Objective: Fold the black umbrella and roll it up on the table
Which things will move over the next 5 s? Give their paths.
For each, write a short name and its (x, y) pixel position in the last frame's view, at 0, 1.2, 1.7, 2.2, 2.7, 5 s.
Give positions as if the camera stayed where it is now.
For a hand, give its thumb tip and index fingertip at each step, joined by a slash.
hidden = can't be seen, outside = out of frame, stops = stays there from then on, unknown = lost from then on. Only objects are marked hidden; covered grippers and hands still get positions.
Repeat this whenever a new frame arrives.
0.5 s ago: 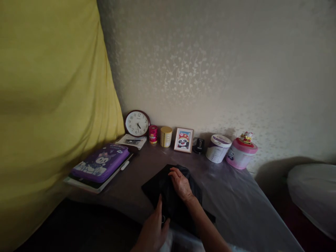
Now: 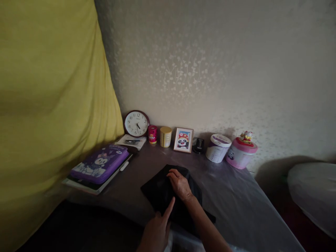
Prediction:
black folding umbrella: (171, 194) (173, 194) (175, 196) (175, 194) (175, 194) (230, 232)
left hand: (167, 222)/(172, 199) (166, 221)/(166, 198) (166, 219)/(165, 198) (166, 220)/(164, 198) (166, 220)/(164, 198) outside/(186, 209)
right hand: (171, 176)/(167, 176) (181, 175)/(177, 173) (206, 192)/(201, 189) (206, 203)/(200, 198) (205, 211)/(194, 203) unknown

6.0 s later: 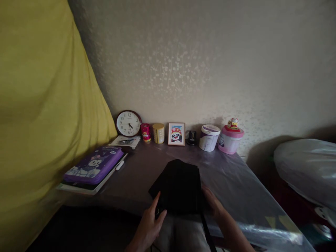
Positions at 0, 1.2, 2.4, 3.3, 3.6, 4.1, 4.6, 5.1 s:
left hand: (166, 208)/(160, 192) (165, 210)/(160, 192) (166, 216)/(163, 194) (166, 215)/(168, 193) (166, 215)/(168, 194) (166, 214)/(166, 195) stops

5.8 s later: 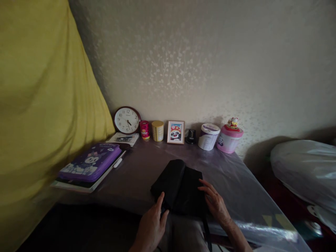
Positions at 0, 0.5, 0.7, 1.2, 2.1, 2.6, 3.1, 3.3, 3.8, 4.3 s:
right hand: (206, 194)/(199, 189) (196, 184)/(190, 182) (192, 178)/(186, 176) (172, 171)/(167, 170) (175, 176)/(172, 174) (182, 165)/(179, 161) (175, 163)/(173, 163) (190, 163)/(187, 162) (204, 187)/(199, 184) (203, 194)/(193, 190)

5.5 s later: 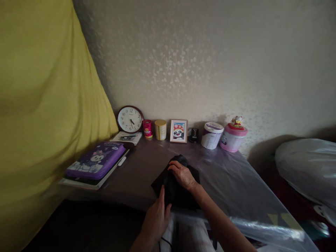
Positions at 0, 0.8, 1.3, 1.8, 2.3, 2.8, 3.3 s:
left hand: (168, 203)/(163, 186) (168, 205)/(171, 188) (168, 205)/(169, 188) stops
right hand: (172, 170)/(168, 169) (170, 172)/(166, 170) (180, 165)/(176, 161) (187, 162)/(183, 160) (203, 178)/(200, 176) (199, 181)/(197, 179) (202, 180)/(198, 177)

